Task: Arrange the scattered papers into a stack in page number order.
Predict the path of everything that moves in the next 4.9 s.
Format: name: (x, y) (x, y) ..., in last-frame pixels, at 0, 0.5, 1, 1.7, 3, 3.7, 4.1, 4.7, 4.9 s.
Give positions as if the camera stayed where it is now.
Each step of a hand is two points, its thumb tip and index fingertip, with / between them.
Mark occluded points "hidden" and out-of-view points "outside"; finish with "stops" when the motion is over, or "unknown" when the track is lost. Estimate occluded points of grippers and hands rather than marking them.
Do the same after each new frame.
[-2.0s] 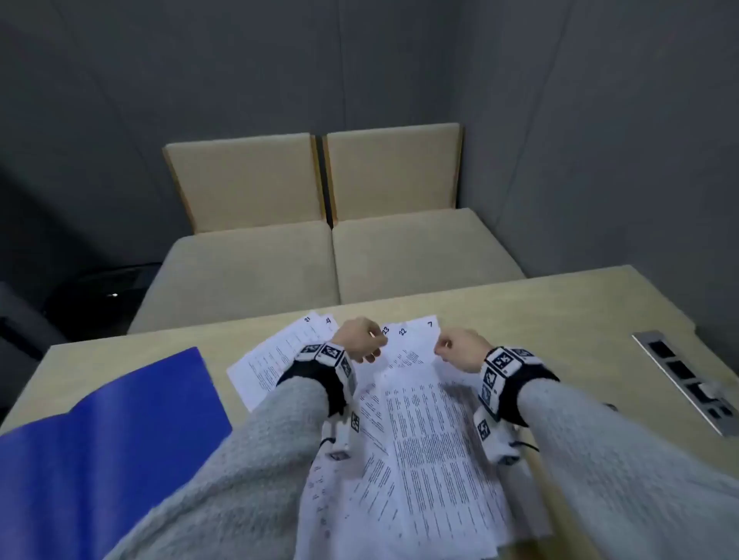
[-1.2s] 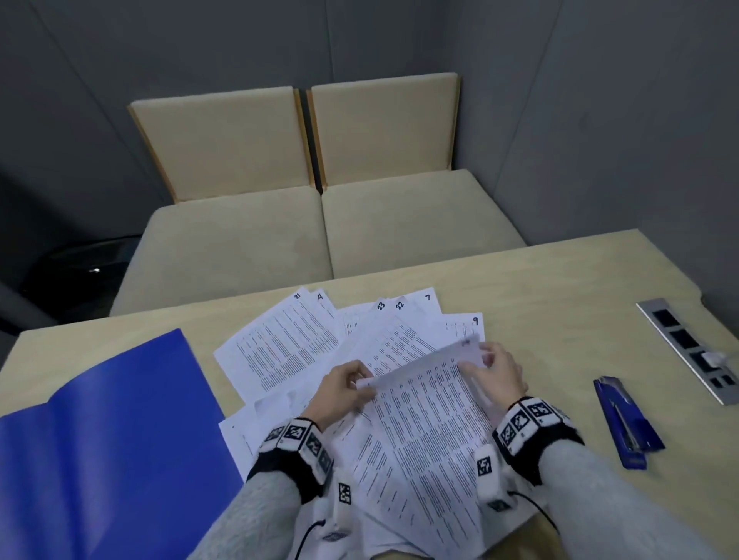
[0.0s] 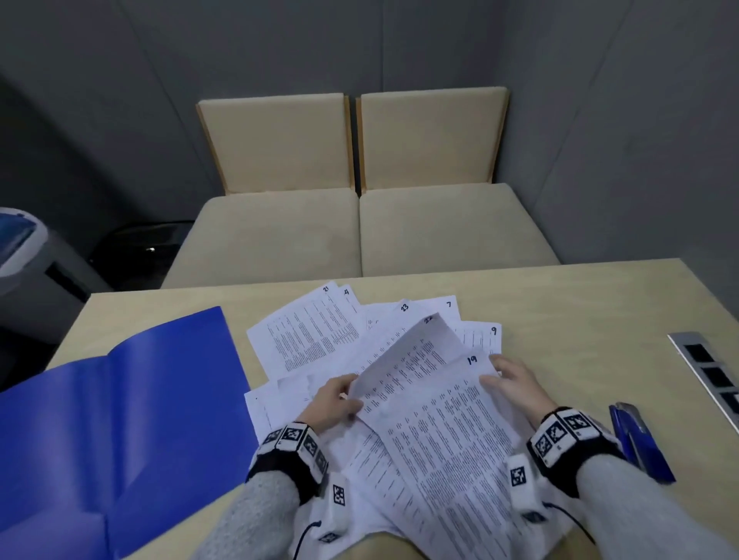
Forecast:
printed sheets numbered 19, 22, 23: (448, 445) (429, 468) (429, 456) (467, 465) (470, 464) (490, 434) (494, 456) (482, 449) (468, 426)
printed sheet numbered 6: hidden hidden hidden (366, 382) (366, 397) (345, 377) (361, 389) (370, 405) (355, 391)
printed sheet numbered 9: (478, 339) (478, 339) (478, 339) (478, 339) (478, 339) (367, 309) stops
left hand: (360, 402)/(368, 391) (345, 375)/(344, 365) (357, 357)/(358, 357) (390, 412)/(388, 393) (319, 401)/(295, 384) (272, 398)/(271, 405) (312, 373)/(301, 341) (357, 361)/(355, 344) (337, 345)/(335, 333)
right hand: (481, 374)/(483, 362) (464, 404)/(463, 404) (482, 406)/(481, 394) (504, 408)/(503, 401) (505, 422)/(495, 408) (534, 390)/(532, 389) (539, 413)/(527, 401) (526, 414)/(517, 400) (515, 392)/(504, 377)

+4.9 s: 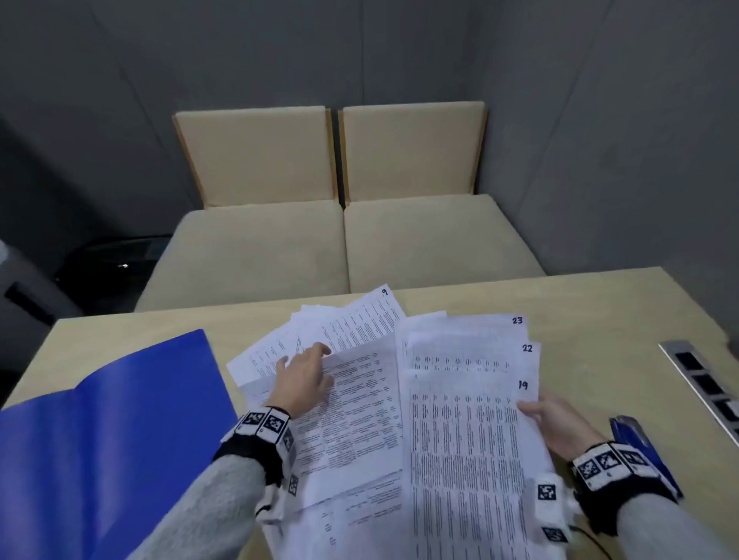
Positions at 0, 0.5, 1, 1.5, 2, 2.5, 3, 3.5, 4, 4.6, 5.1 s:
printed sheets numbered 19, 22, 23: (471, 448) (341, 427) (148, 495) (133, 488) stops
printed sheet numbered 6: (352, 416) (341, 421) (331, 426) (352, 424) (355, 423) (353, 421) (338, 439) (352, 442) (357, 448) (356, 445) (359, 457)
printed sheet numbered 9: (358, 323) (358, 323) (358, 323) (358, 323) (358, 323) (388, 343) (409, 377) (370, 369) (362, 354) stops
left hand: (332, 368)/(329, 354) (298, 393)/(292, 372) (87, 474)/(86, 467) (334, 407)/(314, 369) (339, 422)/(312, 365) (338, 418)/(311, 376) (285, 417)/(287, 419) (300, 419)/(287, 433) (309, 421)/(306, 435) (309, 430)/(307, 424) (305, 432)/(306, 426)
right hand: (519, 411)/(506, 395) (420, 368)/(420, 371) (396, 434)/(406, 399) (446, 455)/(447, 421) (461, 429)/(458, 421) (445, 399)/(453, 397) (452, 437)/(459, 438) (422, 459)/(411, 449) (443, 378)/(445, 384) (446, 342)/(451, 331) (452, 321)/(459, 335)

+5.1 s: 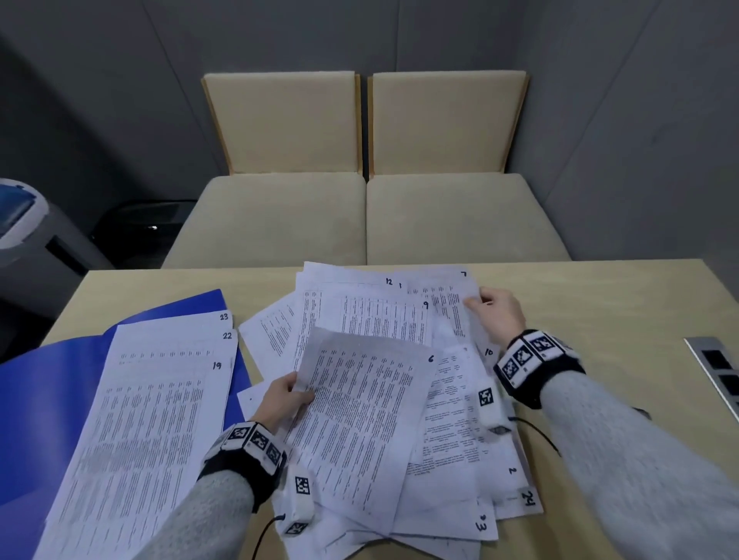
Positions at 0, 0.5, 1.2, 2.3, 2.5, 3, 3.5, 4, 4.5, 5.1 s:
printed sheet numbered 6: (360, 421) (354, 425) (354, 415) (347, 432) (347, 431) (347, 424) (349, 427) (348, 434) (347, 450) (348, 444)
printed sheet numbered 9: (372, 323) (372, 323) (372, 323) (372, 323) (372, 312) (364, 307) (370, 307) (372, 305) (377, 335) (393, 322)
printed sheet numbered 7: (439, 306) (517, 218) (400, 327) (371, 341) (371, 340) (363, 333) (366, 335) (365, 337) (370, 359) (380, 350)
printed sheet numbered 10: (482, 371) (482, 371) (482, 371) (482, 371) (482, 371) (482, 371) (482, 371) (476, 345) (512, 298) (420, 313)
right hand: (463, 297)/(469, 312) (572, 244)/(571, 235) (443, 362)/(431, 356) (422, 376)/(416, 372) (421, 348)/(411, 367) (465, 369)/(459, 367) (506, 373)/(502, 366) (483, 335)/(485, 334) (587, 290)/(575, 285) (449, 341)/(439, 329)

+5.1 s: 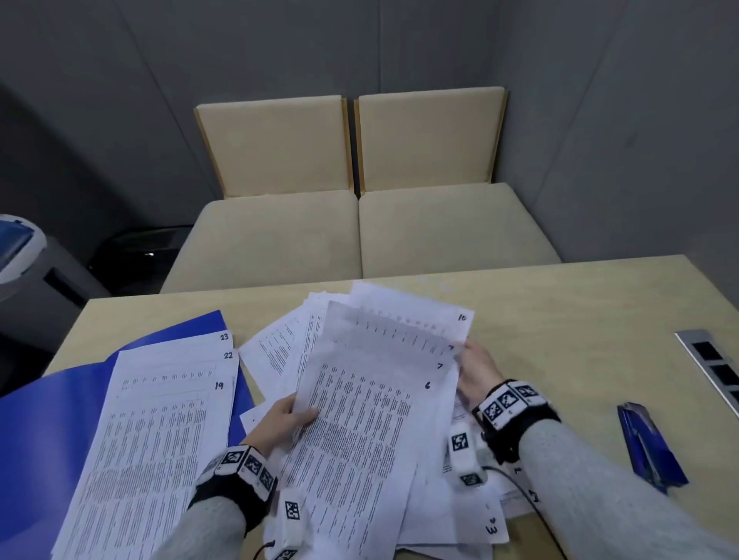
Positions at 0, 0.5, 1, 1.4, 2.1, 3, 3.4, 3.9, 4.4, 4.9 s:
printed sheet numbered 6: (352, 456) (360, 453) (407, 420) (610, 432) (636, 396) (592, 397) (598, 422) (655, 442) stops
printed sheet numbered 9: (390, 333) (390, 340) (407, 300) (497, 315) (542, 312) (536, 310) stops
printed sheet numbered 7: (379, 360) (382, 364) (403, 325) (504, 334) (548, 326) (568, 341) (542, 332) stops
printed sheet numbered 10: (416, 321) (407, 324) (423, 284) (526, 299) (584, 292) (570, 300) stops
printed sheet numbered 2: (455, 414) (455, 414) (455, 414) (455, 414) (455, 414) (455, 414) (455, 414) (455, 414) (451, 409) (439, 397)
printed sheet numbered 3: (462, 525) (462, 525) (462, 525) (462, 525) (462, 525) (462, 525) (462, 525) (462, 525) (462, 525) (449, 480)
blue stapler: (650, 446) (650, 446) (640, 431) (647, 410) (671, 392) stops
left hand: (318, 408)/(321, 404) (317, 416)/(308, 389) (342, 391)/(340, 373) (474, 409)/(466, 390) (515, 362)/(515, 353) (514, 418)/(499, 389) (502, 412)/(495, 385) (485, 499)/(465, 441) (440, 427)/(443, 387) (411, 419)/(436, 370)
right hand: (446, 348)/(435, 336) (437, 345)/(429, 345) (626, 455)/(657, 433) (644, 426)/(656, 415) (604, 366)/(590, 332) (589, 417)/(627, 417) (653, 427)/(649, 413) (505, 442)/(514, 457) (509, 412)/(499, 445) (491, 494)/(503, 482)

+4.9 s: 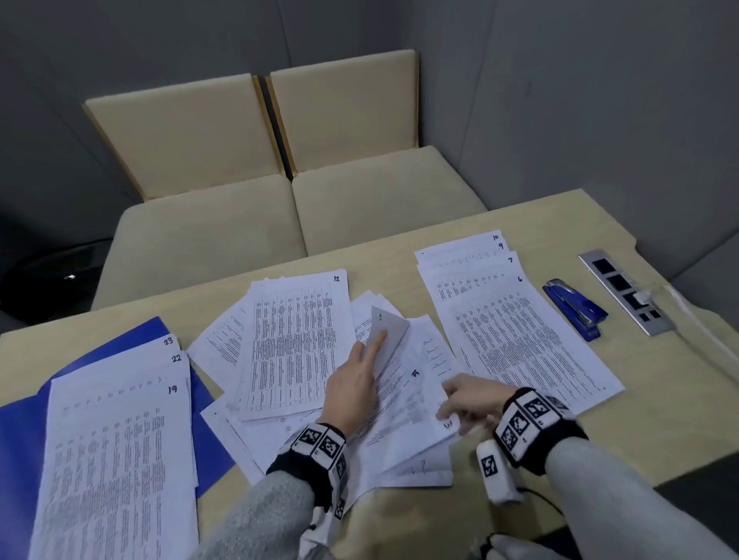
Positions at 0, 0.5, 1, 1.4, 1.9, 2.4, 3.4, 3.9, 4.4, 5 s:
printed sheet numbered 2: (379, 346) (353, 295) (406, 320) (422, 336) (405, 319) (417, 351) (570, 403) (573, 392) stops
printed sheet numbered 3: (410, 421) (450, 284) (433, 260) (427, 244) (402, 221) (408, 247) (525, 326) (519, 321) stops
printed sheet numbered 15: (398, 387) (398, 387) (398, 387) (398, 387) (398, 387) (398, 387) (398, 387) (398, 387) (364, 381) (365, 387)
left hand: (365, 375)/(380, 326) (359, 306)/(343, 254) (441, 354)/(456, 306) (393, 280)/(333, 255) (352, 257)/(325, 239) (373, 303)/(358, 324) (410, 386)/(382, 360) (404, 395)/(386, 368) (373, 355)/(367, 369) (352, 338)/(336, 350)
right hand: (441, 421)/(449, 408) (502, 229)/(504, 226) (479, 253)/(435, 262) (466, 278)/(460, 261) (453, 255)/(444, 240) (452, 273)/(466, 271) (566, 337)/(579, 315) (424, 355)/(428, 355) (387, 393)/(391, 390) (397, 381)/(400, 380)

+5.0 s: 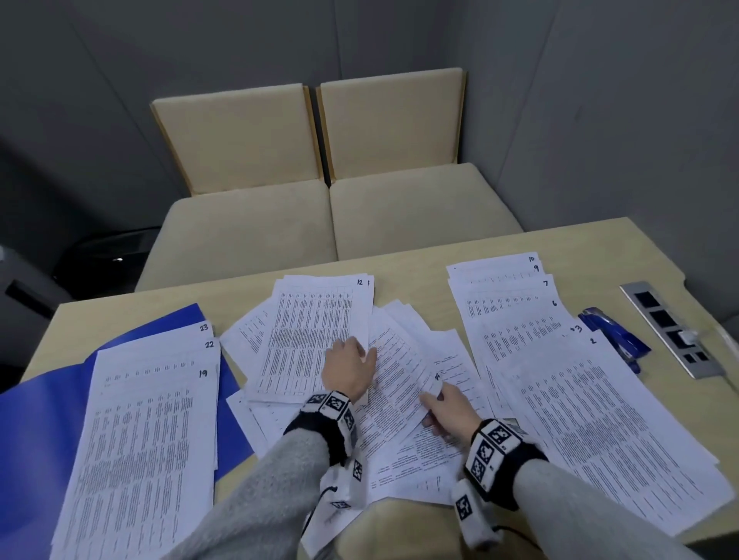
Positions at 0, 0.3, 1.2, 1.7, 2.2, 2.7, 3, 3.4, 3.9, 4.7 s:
printed sheets numbered 12, 13: (312, 338) (311, 337) (309, 346) (307, 343) (307, 338) (332, 398) (338, 419) (335, 418) (365, 436) (291, 421)
printed sheet numbered 15: (390, 393) (395, 393) (396, 395) (398, 395) (391, 393) (398, 342) (399, 345) (399, 343) (388, 320) (311, 335)
left hand: (378, 344)/(361, 355) (370, 373)/(336, 338) (375, 375)/(367, 328) (369, 352)/(344, 327) (350, 336)/(343, 328) (364, 427)/(371, 409) (387, 440)/(388, 424) (405, 445)/(386, 396) (336, 373)/(311, 346) (264, 384)/(265, 369)
right hand: (419, 393)/(422, 392) (428, 393)/(431, 402) (429, 399)/(432, 401) (429, 409)/(433, 405) (432, 407)/(429, 402) (431, 396)/(431, 393) (431, 405)/(431, 395) (426, 383)/(422, 393) (424, 386)/(420, 362) (370, 315)/(369, 313)

